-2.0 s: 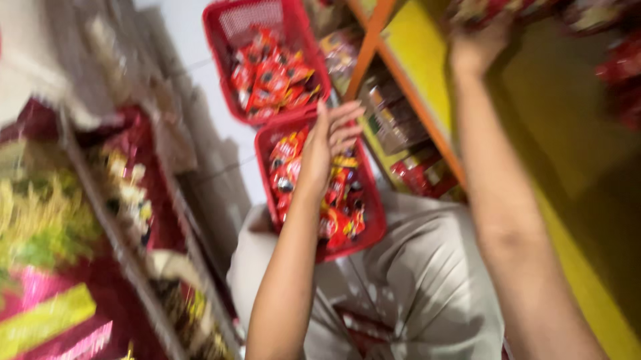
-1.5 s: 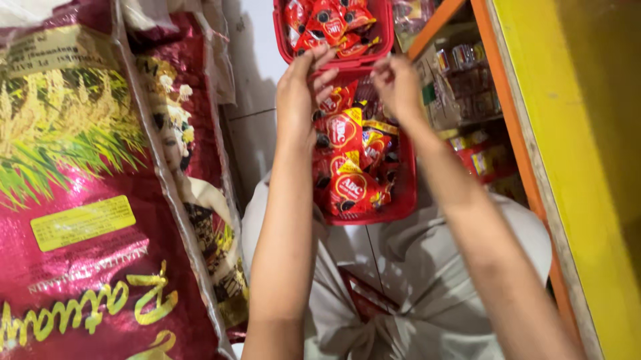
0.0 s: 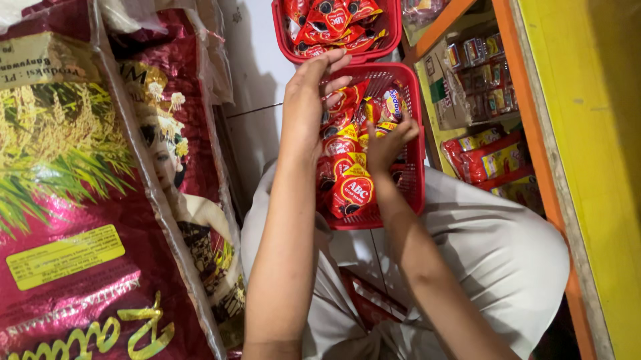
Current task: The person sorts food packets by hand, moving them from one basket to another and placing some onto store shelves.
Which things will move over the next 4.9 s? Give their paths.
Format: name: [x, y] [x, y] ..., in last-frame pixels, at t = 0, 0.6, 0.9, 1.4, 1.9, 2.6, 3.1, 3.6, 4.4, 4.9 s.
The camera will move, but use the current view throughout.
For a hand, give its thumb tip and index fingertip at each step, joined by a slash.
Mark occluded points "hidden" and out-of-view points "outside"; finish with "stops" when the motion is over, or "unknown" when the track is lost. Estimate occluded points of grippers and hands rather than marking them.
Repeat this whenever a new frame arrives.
dark red Sedaap sauce pouch: hidden hidden hidden hidden hidden hidden [376, 159] [376, 161] [347, 154] [352, 116]
dark red Sedaap sauce pouch: hidden hidden hidden hidden hidden hidden hidden hidden [374, 172] [389, 163]
red ABC sauce pouch: [353, 193] [353, 193] [362, 188] [371, 125] [388, 126] [388, 126] hidden hidden hidden hidden
red ABC sauce pouch: hidden hidden hidden [351, 181] [349, 152] [348, 124] [348, 124] [348, 124] [348, 124] hidden
red ABC sauce pouch: hidden hidden hidden hidden hidden [384, 158] [382, 121] stops
red ABC sauce pouch: hidden hidden hidden hidden hidden [336, 156] [338, 157] [334, 158] [352, 185] [373, 218]
left hand: [319, 58]/[339, 52] [385, 144]/[384, 133] [360, 182]/[363, 175] [346, 153]/[353, 141] [332, 150]/[335, 137] [356, 160]/[347, 153] [343, 149]/[341, 145] [343, 160]/[344, 144] [349, 146]/[341, 151] [343, 117]/[336, 134]
right hand: [371, 124]/[393, 115] [382, 154]/[386, 141] [362, 174]/[364, 166] [361, 160]/[373, 144] [348, 154]/[350, 152] [379, 151]/[380, 149] [367, 176]/[377, 168] [388, 144]/[385, 143] [381, 156]/[385, 153] [402, 159]/[394, 150]

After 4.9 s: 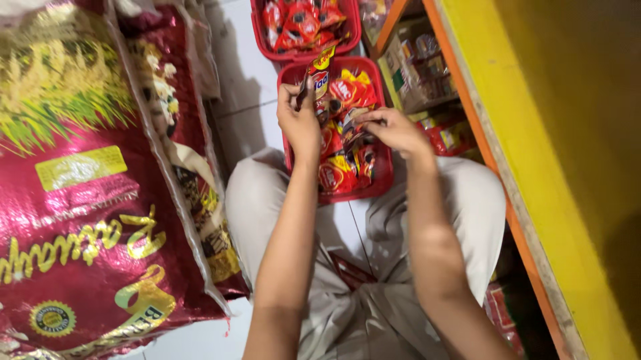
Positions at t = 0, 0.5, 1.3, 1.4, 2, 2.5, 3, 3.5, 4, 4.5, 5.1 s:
dark red Sedaap sauce pouch: [317, 80] [355, 84] hidden hidden hidden hidden hidden hidden [349, 87] [353, 87] [353, 83]
dark red Sedaap sauce pouch: [353, 128] [377, 90] [385, 68] [368, 54] [341, 50] [342, 47] [354, 51] [389, 63] outside outside outside
left hand: [310, 82]/[305, 95] [347, 64]/[351, 55] [358, 50]/[370, 60] [335, 43]/[352, 59] [299, 51]/[320, 61] [303, 50]/[317, 80] [316, 46]/[332, 70] [348, 54]/[346, 72] [333, 52]/[331, 91] [337, 55]/[334, 91] [337, 48]/[332, 84]
right hand: [363, 125]/[357, 121] [389, 62]/[393, 59] [396, 60]/[401, 48] [377, 88]/[384, 57] [373, 91]/[362, 79] [367, 99]/[359, 83] [375, 90]/[385, 53] [405, 68]/[395, 88] outside/[490, 7] [460, 9]/[479, 13] [493, 1]/outside

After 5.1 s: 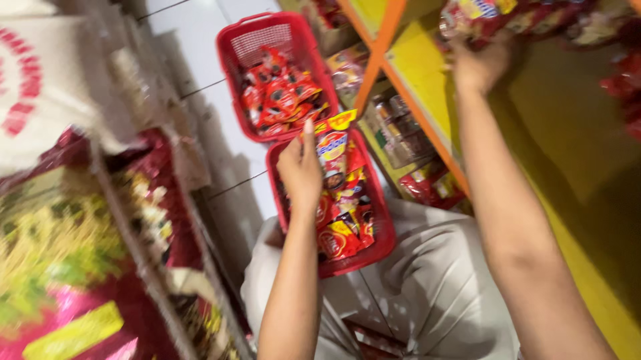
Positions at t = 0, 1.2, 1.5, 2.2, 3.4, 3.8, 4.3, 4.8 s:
dark red Sedaap sauce pouch: [334, 152] [308, 125] [319, 128] [331, 125] hidden hidden hidden hidden
dark red Sedaap sauce pouch: [473, 16] [476, 35] [476, 35] [476, 35] hidden hidden hidden hidden
red ABC sauce pouch: [313, 213] [313, 213] [313, 213] [313, 213] [313, 213] [313, 213] [313, 213] [296, 159]
left hand: [309, 124]/[312, 155] [274, 136]/[279, 129] [275, 134]/[291, 131] [301, 135]/[306, 122] [316, 142]/[326, 140] [283, 144]/[294, 134] [277, 133]/[288, 122] [279, 132]/[291, 121]
right hand: [457, 34]/[487, 23] [333, 120]/[325, 119] [346, 117]/[336, 119] [365, 115]/[351, 120] [431, 55]/[457, 34] [326, 163]/[323, 167] [328, 195]/[334, 194] [331, 158]/[336, 156]

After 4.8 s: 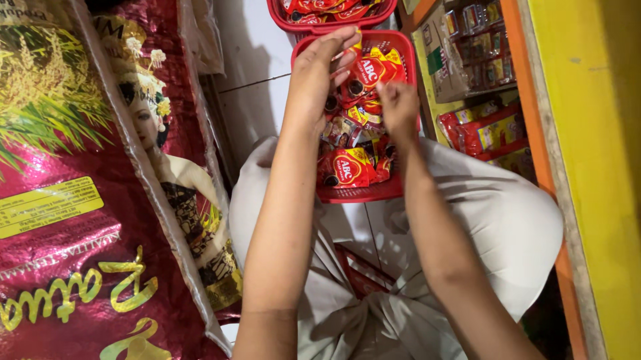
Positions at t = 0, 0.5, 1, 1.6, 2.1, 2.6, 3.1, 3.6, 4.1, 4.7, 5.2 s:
dark red Sedaap sauce pouch: [353, 128] [353, 140] [355, 87] [302, 43] [294, 42] [319, 45] [347, 74] [394, 119] [383, 102] [436, 82] [457, 90]
dark red Sedaap sauce pouch: hidden hidden hidden [348, 135] [347, 134] [394, 111] [424, 121] [446, 120] [436, 92] outside [616, 3]
left hand: [334, 39]/[352, 29] [320, 56]/[337, 45] [336, 84]/[333, 77] [288, 38]/[292, 38] [278, 28]/[286, 28] [283, 22]/[298, 31] [334, 34]/[332, 48] [422, 90]/[412, 103] [395, 60]/[392, 77] [419, 45]/[418, 54] [438, 58]/[437, 70]
right hand: [372, 96]/[377, 96] [360, 135]/[363, 134] [412, 106]/[413, 106] [358, 134]/[365, 126] [354, 142]/[364, 145] [394, 108]/[415, 104] [470, 84]/[471, 86] [479, 62]/[477, 67] [466, 80]/[447, 80] [636, 26]/[613, 15] [528, 42]/[557, 49]

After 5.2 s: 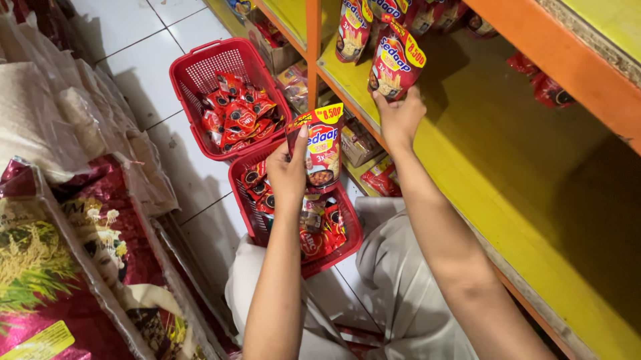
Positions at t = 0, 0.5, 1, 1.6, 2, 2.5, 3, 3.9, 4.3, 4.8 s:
dark red Sedaap sauce pouch: [319, 148] [327, 149] [315, 147] [328, 124] [398, 71] [405, 63] [429, 50] hidden hidden [416, 68]
dark red Sedaap sauce pouch: [396, 62] [431, 50] [435, 46] [435, 46] [435, 46] [435, 46] hidden hidden hidden hidden
dark red Sedaap sauce pouch: hidden hidden hidden hidden hidden hidden hidden [308, 196] [311, 187] [279, 172]
left hand: [304, 133]/[313, 138] [312, 133]/[318, 134] [301, 130]/[312, 133] [286, 125]/[297, 117] [292, 128]/[312, 125] [295, 129]/[315, 128] [298, 128]/[320, 128] [252, 146]/[269, 145] [240, 147]/[256, 141] [233, 148]/[229, 141]
right hand: [377, 94]/[397, 91] [411, 81]/[427, 77] [375, 104]/[381, 86] [340, 130]/[338, 130] [402, 82]/[402, 82] [387, 85]/[423, 73] [412, 68]/[446, 55] [321, 128]/[325, 119] [306, 215]/[305, 204] [298, 165]/[294, 160]

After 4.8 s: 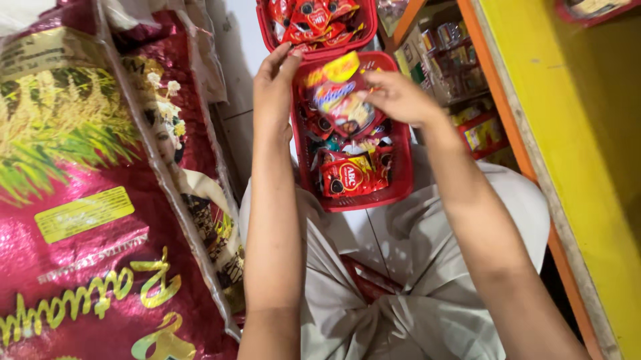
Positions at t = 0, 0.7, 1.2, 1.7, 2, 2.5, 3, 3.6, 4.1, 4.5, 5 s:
dark red Sedaap sauce pouch: [340, 97] [277, 85] [259, 59] [261, 58] [259, 61] [264, 77] [267, 71] [308, 68] [379, 127] [380, 84] [265, 43]
dark red Sedaap sauce pouch: hidden hidden hidden hidden hidden hidden [323, 173] [355, 121] [382, 119] [392, 103] [297, 57]
left hand: [298, 52]/[292, 43] [261, 88]/[271, 84] [245, 70]/[254, 63] [247, 64]/[259, 60] [243, 61]/[254, 55] [243, 64]/[253, 55] [249, 64]/[261, 59] [290, 63]/[303, 65] [375, 111]/[372, 112] [360, 85]/[360, 104] [254, 55]/[264, 47]
right hand: [358, 96]/[354, 89] [367, 88]/[364, 84] [333, 147]/[339, 133] [321, 129]/[325, 131] [333, 136]/[333, 140] [381, 161]/[381, 147] [328, 165]/[328, 166] [354, 99]/[354, 92] [383, 94]/[388, 85] [407, 73]/[417, 60] [356, 152]/[366, 146]

